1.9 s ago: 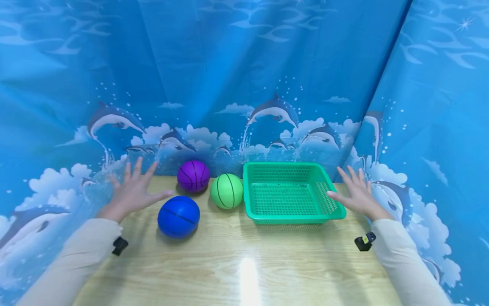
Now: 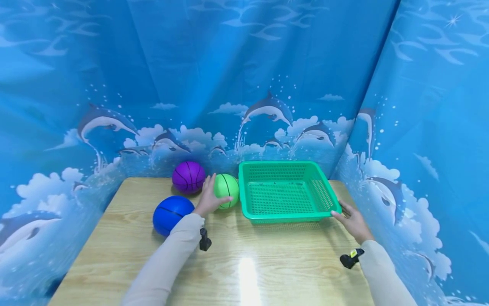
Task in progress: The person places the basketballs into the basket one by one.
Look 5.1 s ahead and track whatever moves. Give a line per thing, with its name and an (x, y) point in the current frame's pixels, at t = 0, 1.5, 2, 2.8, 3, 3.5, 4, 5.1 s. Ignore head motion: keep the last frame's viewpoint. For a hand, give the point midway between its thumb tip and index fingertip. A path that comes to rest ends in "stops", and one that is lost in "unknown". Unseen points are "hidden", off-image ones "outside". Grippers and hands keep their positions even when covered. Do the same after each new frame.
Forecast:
green basketball: (225, 191) (224, 190) (223, 188) (244, 168) (256, 172) (273, 186) (272, 196) (269, 197)
left hand: (222, 185) (220, 188) (218, 184) (238, 167) (250, 170) (269, 182) (270, 192) (268, 188)

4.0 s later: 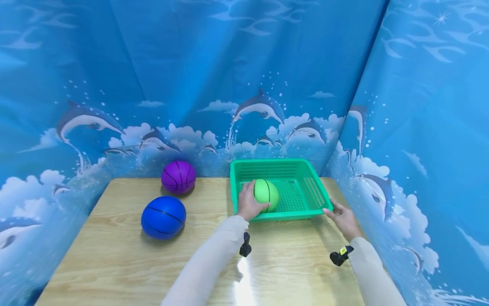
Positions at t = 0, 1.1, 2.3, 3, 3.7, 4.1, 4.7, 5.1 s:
blue basketball: (164, 218) (164, 218) (164, 218) (164, 218) (164, 218) (166, 215) (169, 211) (193, 192)
left hand: (262, 191) (259, 187) (192, 176) (159, 204) (155, 212) unknown

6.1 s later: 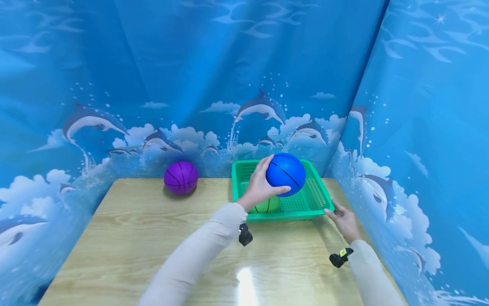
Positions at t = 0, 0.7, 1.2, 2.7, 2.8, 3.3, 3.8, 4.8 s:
blue basketball: (286, 174) (299, 188) hidden (275, 180) stops
left hand: (282, 169) (298, 187) unknown

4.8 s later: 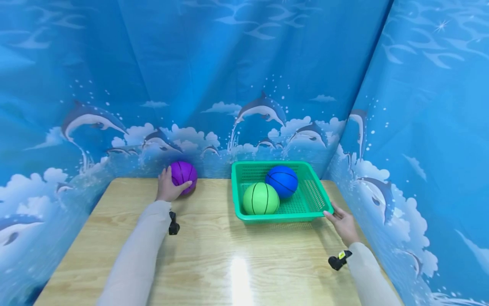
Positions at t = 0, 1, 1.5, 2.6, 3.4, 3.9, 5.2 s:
purple basketball: (181, 178) (190, 185) (192, 188) (268, 170) (297, 194) (299, 194) (307, 194)
left hand: (178, 174) (181, 181) (186, 184) (262, 166) (297, 192) (295, 193) (301, 202)

